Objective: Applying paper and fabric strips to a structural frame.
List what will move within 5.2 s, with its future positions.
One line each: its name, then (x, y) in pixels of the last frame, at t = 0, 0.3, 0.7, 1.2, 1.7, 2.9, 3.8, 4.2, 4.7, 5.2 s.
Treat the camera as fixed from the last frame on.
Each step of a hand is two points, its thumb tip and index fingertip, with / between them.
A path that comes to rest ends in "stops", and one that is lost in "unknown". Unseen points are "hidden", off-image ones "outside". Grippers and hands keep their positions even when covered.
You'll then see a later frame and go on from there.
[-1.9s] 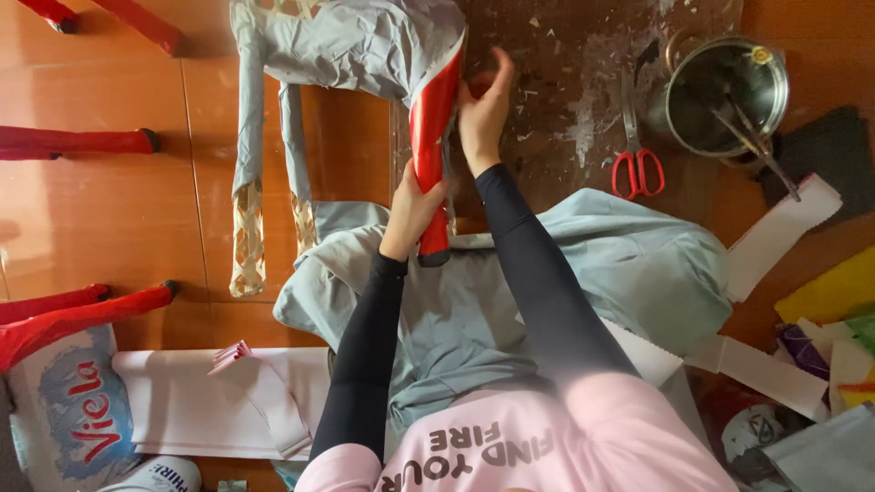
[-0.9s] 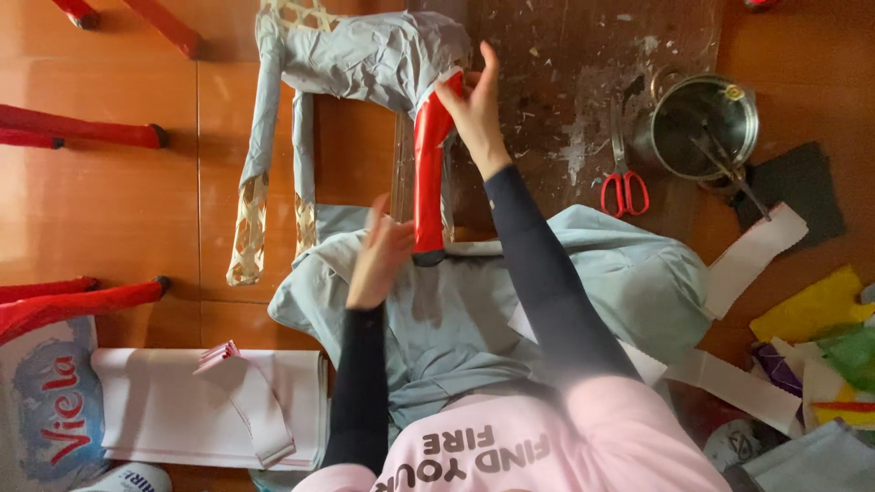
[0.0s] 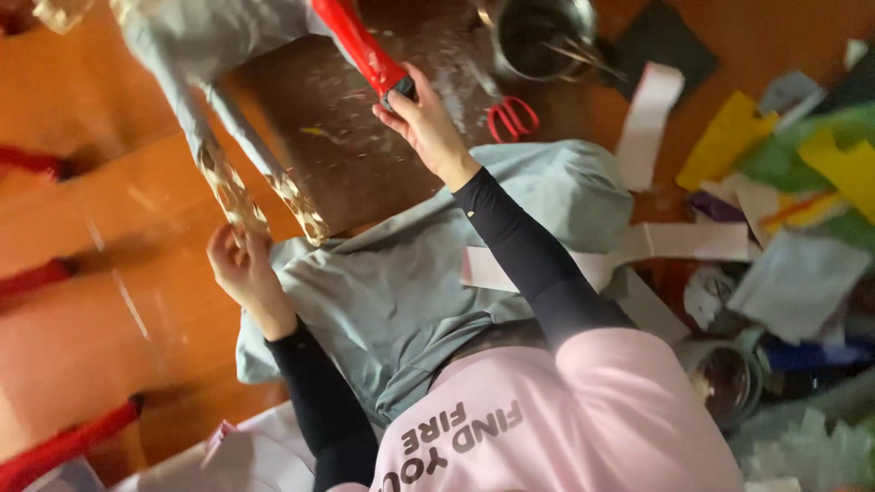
bamboo horse frame covered in grey paper: (232, 27) (286, 14) (270, 12) stops
stack of short white paper strips: (645, 126) (645, 126) (648, 135) (641, 129) (628, 187) (651, 171) stops
black paper sheet: (663, 52) (663, 52) (663, 52) (663, 52) (663, 52) (663, 52) (663, 52) (663, 52) (663, 52) (664, 83)
left hand: (250, 231)/(231, 223) (327, 249)/(288, 238) (392, 243)/(390, 245) (398, 246)/(392, 249) (398, 248)/(392, 250) (405, 245)/(398, 247) (399, 242)/(392, 245) (403, 239)/(397, 242) stops
right hand: (394, 91)/(398, 63) (487, 141)/(491, 109) (640, 154)/(661, 157) (622, 161)/(646, 152) (647, 200)/(648, 195) (656, 141)/(662, 142) (806, 431)/(731, 430) (654, 85)/(669, 90) (645, 123)/(657, 108) (666, 141)/(666, 137)

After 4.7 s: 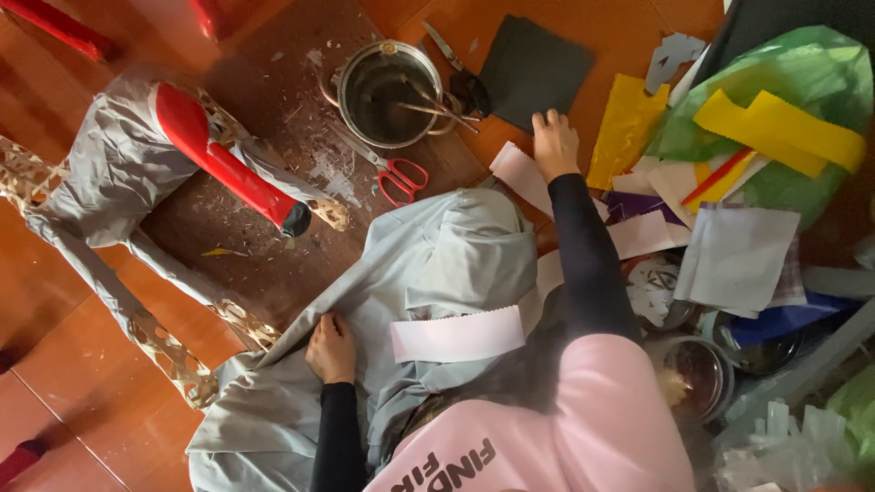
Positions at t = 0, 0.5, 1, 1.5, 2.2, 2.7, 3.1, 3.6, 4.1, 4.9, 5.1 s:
bamboo horse frame covered in grey paper: (120, 167) (120, 167) (120, 167) (120, 167) (120, 167) (120, 167) (120, 167) (120, 167) (120, 167) (236, 221) (234, 224)
black paper sheet: (535, 71) (543, 89) (546, 96) (570, 100) (321, 291) (282, 326) (252, 350) (216, 364) (232, 336) (274, 317) (283, 311)
left hand: (337, 314)/(331, 319) (336, 315)/(333, 320) (338, 318)/(334, 322) (338, 318)/(335, 323) (315, 316)/(328, 309) (268, 362)/(275, 342) (247, 381)/(253, 355) (243, 373)/(223, 358) (228, 337)/(233, 328) (246, 316)/(232, 298) (252, 319)/(237, 300)
right hand: (533, 136)/(539, 120) (561, 145)/(560, 141) (551, 143)/(558, 138) (569, 134)/(572, 135) (337, 364)/(324, 356) (301, 294)/(293, 275) (283, 321)/(246, 332) (237, 345)/(233, 341) (234, 325)/(239, 314) (268, 270)/(264, 275) (309, 305)/(293, 292)

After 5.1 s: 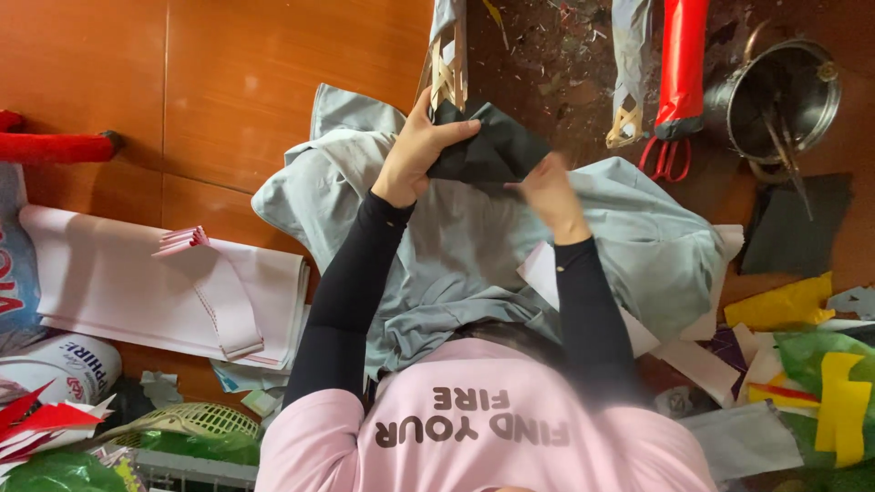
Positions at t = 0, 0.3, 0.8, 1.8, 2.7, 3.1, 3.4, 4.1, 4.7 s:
bamboo horse frame covered in grey paper: (547, 21) (549, 25) (551, 27) (565, 25) outside outside outside outside outside
black paper sheet: (489, 145) (480, 137) (461, 141) (466, 145) (460, 140) (464, 146) (465, 150) (474, 157) (466, 146)
long red paper strip with white back: (621, 335) (621, 335) (621, 335) (621, 335) (618, 331) (599, 315) (782, 267) (761, 268) (808, 239)
left hand: (476, 123)/(462, 82) (475, 120)/(463, 84) (467, 114)/(462, 87) (451, 98)/(460, 108) (442, 86)/(463, 86) (449, 93)/(464, 92) (453, 97)/(466, 95) (465, 108)/(480, 105) (455, 102)/(476, 106)
right hand: (504, 163)/(505, 137) (475, 142)/(477, 145) (479, 141)/(477, 127) (482, 156)/(485, 138) (568, 287)/(578, 270) (564, 278)/(574, 287) (782, 225)/(780, 226) (746, 86)/(766, 76) (805, 85)/(822, 50)

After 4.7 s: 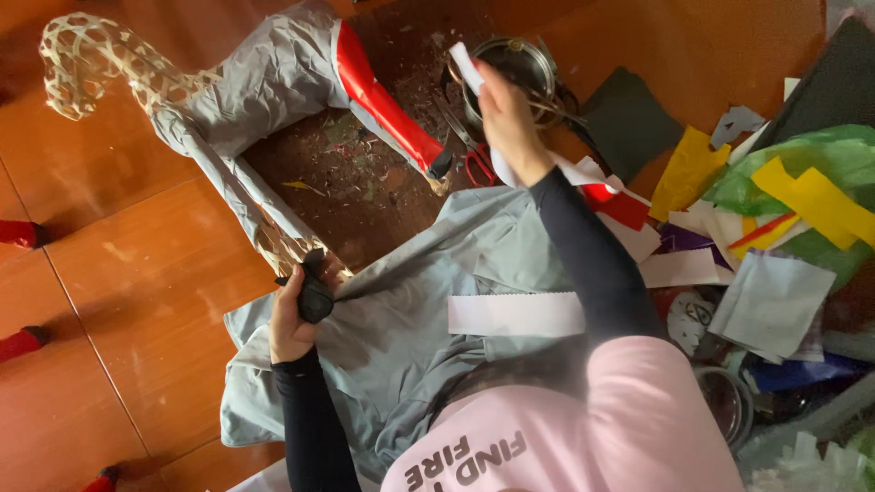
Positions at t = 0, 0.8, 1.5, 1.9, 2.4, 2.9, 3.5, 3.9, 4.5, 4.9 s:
bamboo horse frame covered in grey paper: (267, 85) (313, 171) (313, 171) (313, 171) (313, 171) (311, 176) (321, 161) (311, 157) (304, 145) (306, 145)
black paper sheet: (313, 292) (312, 313) (336, 309) stops
long red paper strip with white back: (561, 167) (399, 230) (388, 226) (349, 227) (341, 245) (337, 251) (348, 229) (349, 255) (300, 253) (296, 277)
left hand: (297, 268)/(318, 255) (250, 327)/(285, 285) (287, 302)/(292, 299) (288, 307)/(300, 301) (310, 296)/(295, 293) (330, 280)/(305, 269) (330, 281)/(315, 268) (322, 288)/(285, 276) (327, 306)/(334, 295) (292, 290)/(293, 293)
right hand: (481, 88)/(474, 64) (318, 303)/(289, 303) (358, 261)/(357, 272) (342, 256)/(339, 253) (348, 251)/(348, 247) (350, 255)/(346, 253) (310, 271)/(338, 280) (312, 270)/(307, 273) stops

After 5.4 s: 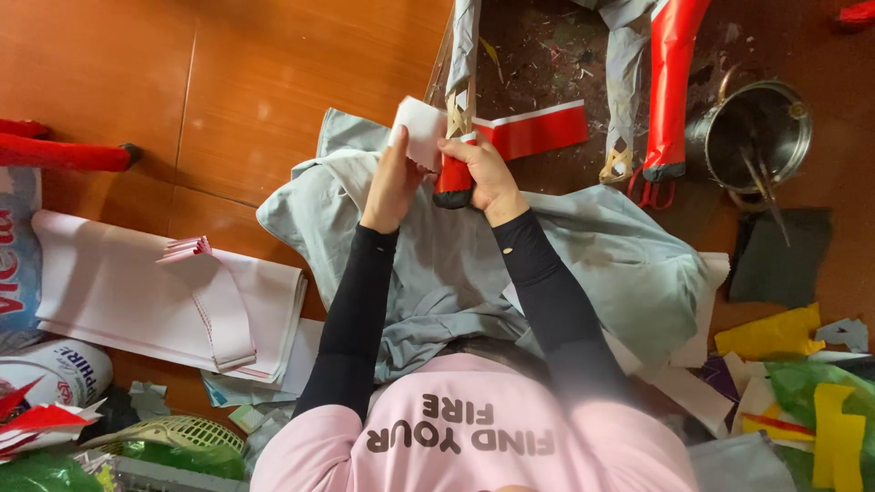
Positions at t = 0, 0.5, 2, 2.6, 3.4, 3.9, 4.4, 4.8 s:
bamboo horse frame covered in grey paper: (554, 14) (554, 18) outside outside outside outside (558, 8) (563, 7)
long red paper strip with white back: (458, 139) (350, 91) (571, 122) (480, 147) (542, 86) (472, 109) (458, 108) (423, 45)
left hand: (400, 128)/(427, 128) (406, 109)/(376, 99) (461, 144)/(450, 126) (468, 164)/(406, 98) (517, 116)/(524, 35) (459, 135)/(448, 119) (473, 150)/(434, 94) outside
right hand: (443, 141)/(445, 136) (442, 143)/(446, 126) (426, 109)/(426, 134) (445, 104)/(433, 110) (480, 109)/(467, 104) (471, 144)/(462, 156) (452, 90)/(443, 98) (466, 91)/(434, 97)

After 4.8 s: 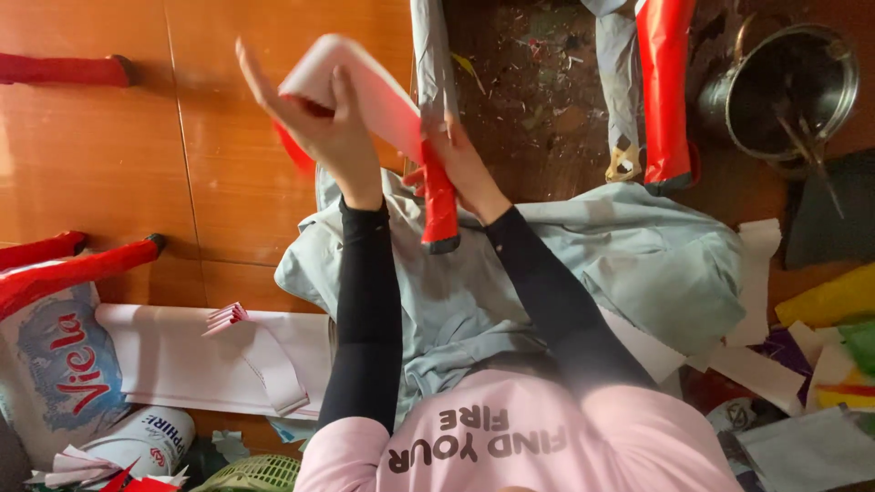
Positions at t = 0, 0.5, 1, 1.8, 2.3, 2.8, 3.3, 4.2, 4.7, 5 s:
bamboo horse frame covered in grey paper: (520, 11) (513, 11) outside outside outside outside outside outside outside outside
long red paper strip with white back: (376, 102) (487, 96) (459, 106) (373, 47) (436, 69) (421, 184) (398, 85) (404, 69) (403, 70) (396, 57)
glue brush stick: (807, 150) (807, 150) (807, 150) (807, 150) (807, 150) (807, 150) (807, 150) (795, 108) (699, 123) (703, 119)
left hand: (341, 67)/(249, 55) (427, 127)/(417, 109) (445, 136)/(420, 110) (381, 50)/outside (426, 96)/(404, 62) (427, 105)/(395, 68) (368, 63)/(291, 24) (381, 22)/(398, 50) (381, 28)/(405, 38) (396, 46)/(397, 22)
right hand: (436, 124)/(410, 134) (459, 118)/(452, 117) (449, 112)/(446, 111) (381, 124)/(419, 66) (450, 81)/(441, 76) (400, 52)/(404, 59) (406, 29)/(397, 52) (809, 146)/(805, 143) (680, 173)/(696, 160) (685, 168)/(661, 174)

